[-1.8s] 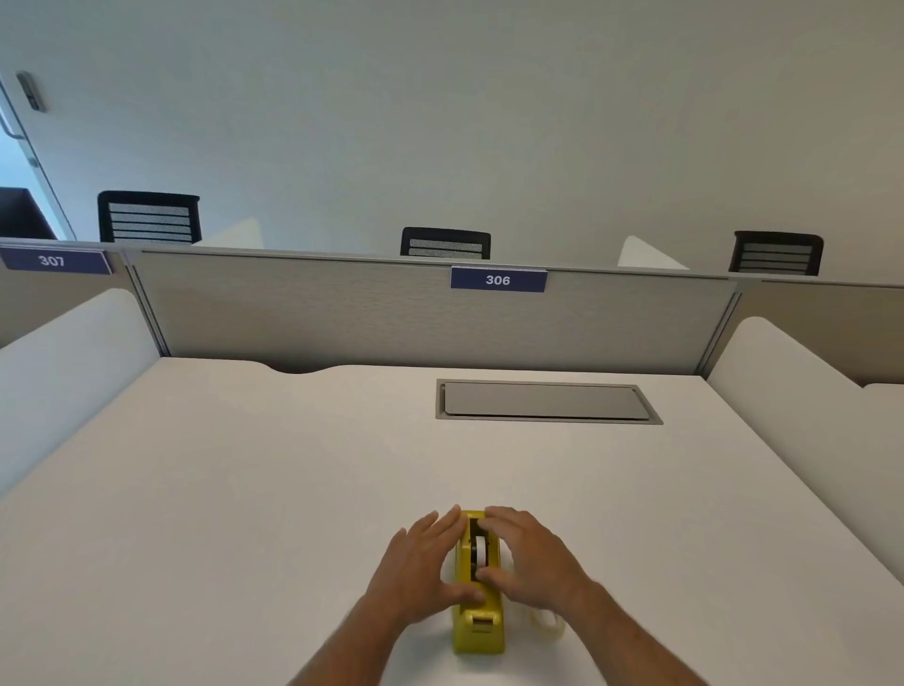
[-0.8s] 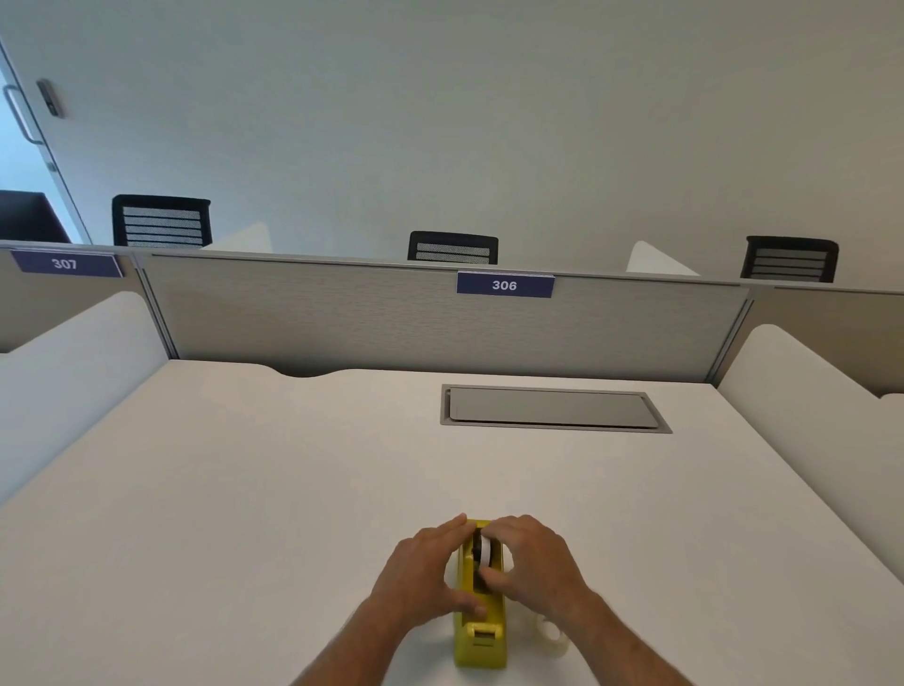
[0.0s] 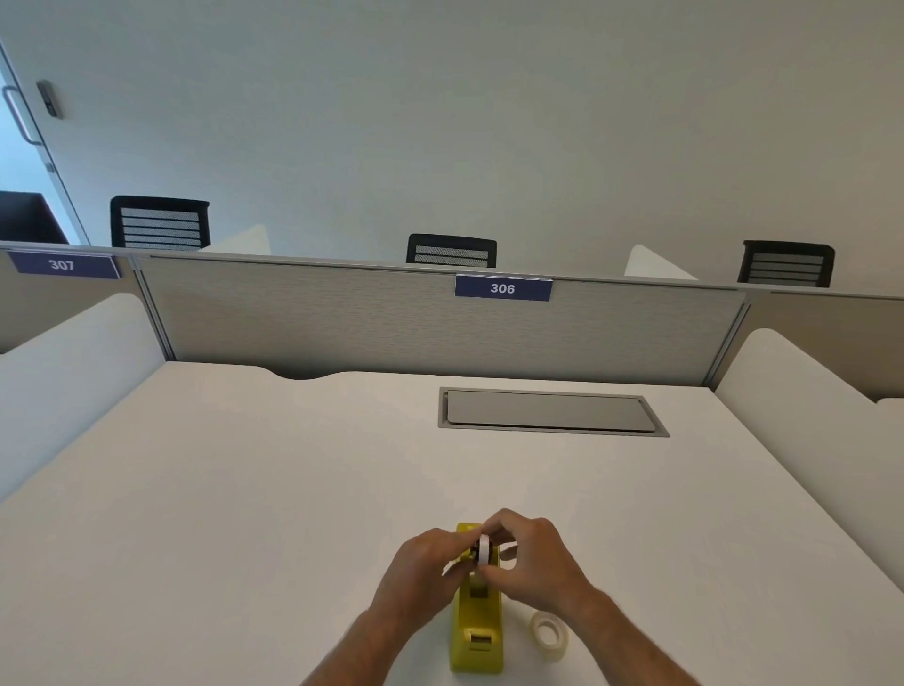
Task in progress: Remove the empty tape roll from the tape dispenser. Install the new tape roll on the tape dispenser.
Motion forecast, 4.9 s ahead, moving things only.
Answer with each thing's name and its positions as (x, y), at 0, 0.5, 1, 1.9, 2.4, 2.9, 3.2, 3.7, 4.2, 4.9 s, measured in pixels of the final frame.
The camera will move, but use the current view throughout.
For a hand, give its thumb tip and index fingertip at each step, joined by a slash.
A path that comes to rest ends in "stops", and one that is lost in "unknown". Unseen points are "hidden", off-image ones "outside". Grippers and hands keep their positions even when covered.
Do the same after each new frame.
empty white tape roll: (484, 550) (490, 537) (489, 538) (490, 539) (490, 536) (530, 572) (539, 589) stops
full clear tape roll: (548, 635) (548, 635) (548, 635) (548, 635) (548, 635) (548, 635) (548, 635) (548, 635) (531, 594) (499, 545)
black dispenser spindle: (476, 553) (492, 541) (491, 539) (488, 539) (481, 542) (475, 545) (469, 545) (474, 540) (473, 533) (485, 542)
left hand: (472, 561)/(488, 525) (480, 560)/(482, 517) (487, 561)/(489, 515) (482, 552)/(494, 516) (495, 549)/(493, 519) (483, 565)/(470, 543) (488, 570)/(459, 546) (491, 558)/(470, 537) (475, 538)/(470, 523) (484, 544)/(483, 527)
right hand: (476, 572)/(476, 537) (470, 552)/(490, 538) (489, 535)/(483, 522) (491, 534)/(482, 516) (493, 527)/(483, 517) (540, 571)/(537, 562) (552, 587)/(548, 583) (528, 606)/(554, 596) (511, 596)/(536, 579) (497, 533)/(495, 525)

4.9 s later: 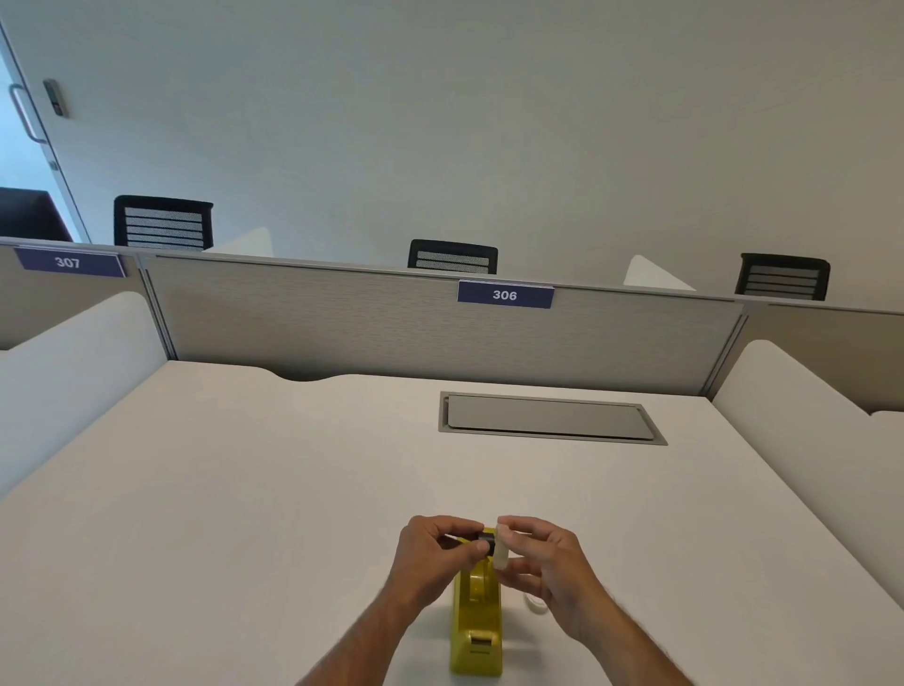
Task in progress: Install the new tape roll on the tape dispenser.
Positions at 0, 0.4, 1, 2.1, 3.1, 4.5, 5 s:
full clear tape roll: (501, 547) (498, 546) (495, 539) (491, 543) (492, 545) (482, 555) (481, 562)
black dispenser spindle: (486, 545) (485, 543) (487, 538) (490, 544) (492, 547) (474, 554) (474, 561)
left hand: (485, 547)/(484, 529) (483, 547)/(484, 527) (492, 555)/(487, 533) (483, 545)/(476, 521) (485, 547)/(472, 537) (476, 565)/(481, 544) (475, 571)/(467, 518)
right hand: (498, 536)/(496, 528) (493, 534)/(490, 524) (485, 547)/(479, 534) (483, 546)/(478, 536) (486, 550)/(482, 537) (487, 561)/(472, 540) (485, 566)/(476, 547)

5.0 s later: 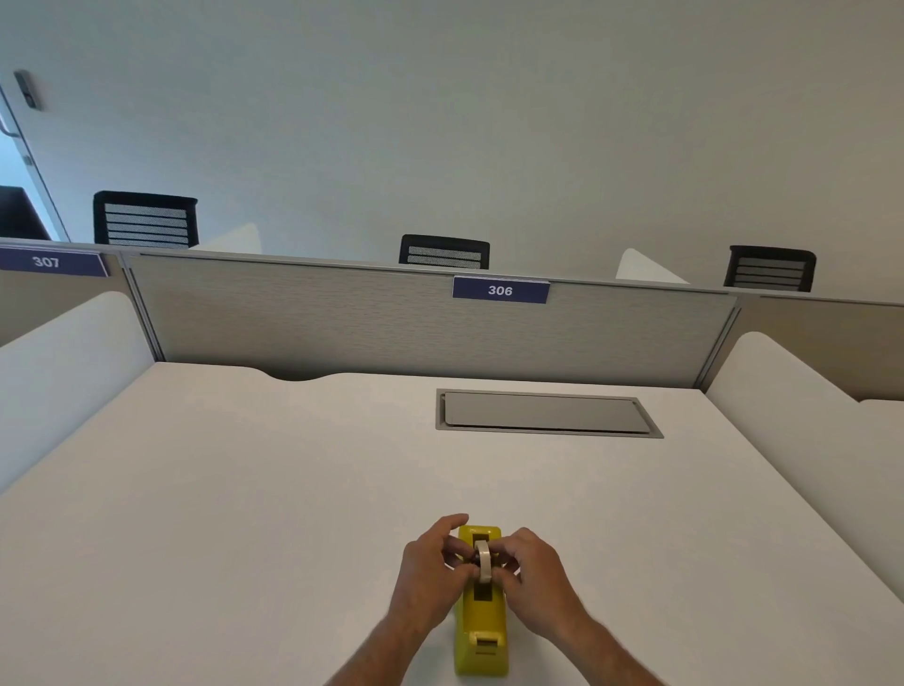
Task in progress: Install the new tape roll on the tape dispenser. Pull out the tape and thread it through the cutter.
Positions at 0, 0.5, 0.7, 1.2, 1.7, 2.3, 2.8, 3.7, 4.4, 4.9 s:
left hand: (479, 571)/(469, 518) (482, 573)/(469, 518) (483, 569)/(468, 515) (480, 562)/(466, 510) (480, 567)/(476, 512) (474, 582)/(482, 533) (493, 580)/(485, 534) (493, 583)/(483, 539) stops

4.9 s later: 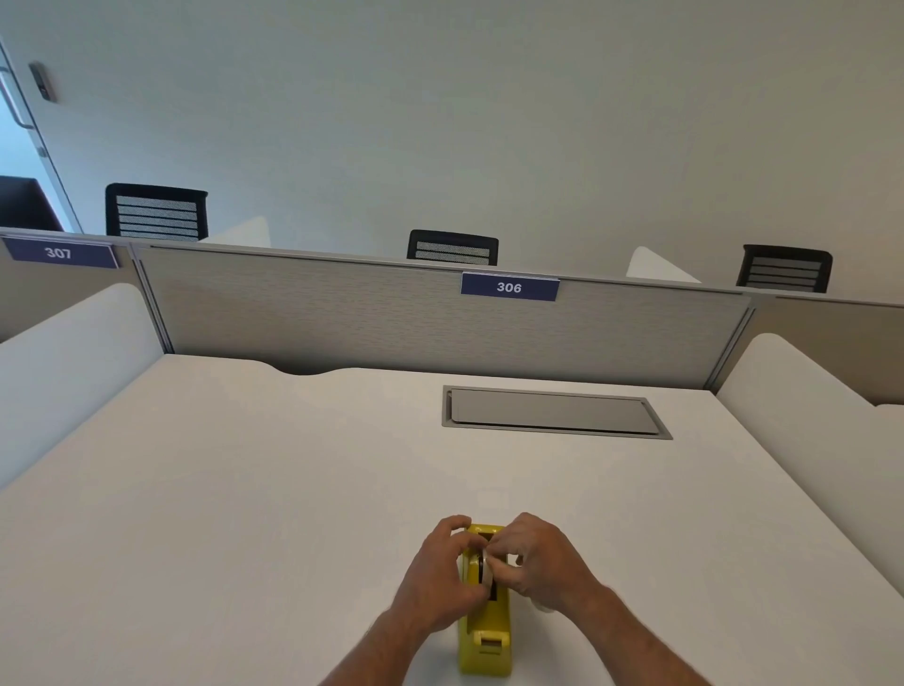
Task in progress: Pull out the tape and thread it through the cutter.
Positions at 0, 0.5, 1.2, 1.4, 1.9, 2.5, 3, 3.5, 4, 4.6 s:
right hand: (486, 558)/(482, 559) (486, 573)/(481, 551) (485, 561)/(479, 557) (487, 551)/(480, 554) (484, 580)/(481, 550) (486, 569)/(477, 551) (486, 563)/(483, 554) (485, 559)/(478, 547) (488, 552)/(480, 548) (486, 579)/(477, 545)

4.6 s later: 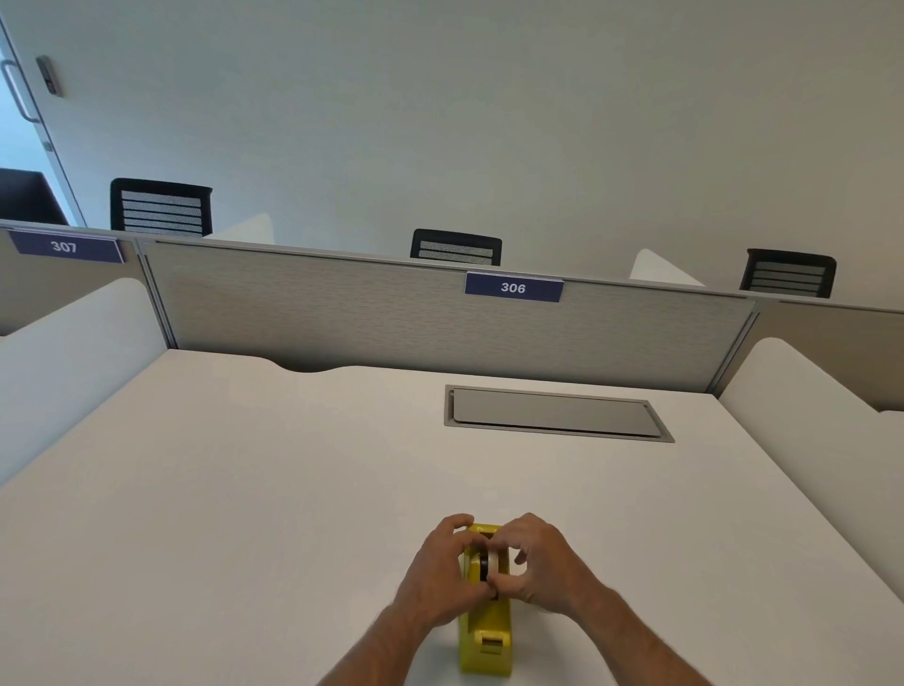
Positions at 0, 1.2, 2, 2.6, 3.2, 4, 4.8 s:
left hand: (503, 590)/(493, 541) (504, 590)/(497, 540) (498, 588)/(492, 538) (500, 581)/(492, 537) (499, 611)/(482, 522) (491, 613)/(481, 521) (487, 615)/(480, 521)
right hand: (487, 578)/(479, 544) (489, 562)/(481, 553) (494, 572)/(492, 572) (489, 572)/(494, 571) (486, 575)/(492, 572) (482, 604)/(484, 584) outside/(487, 674)

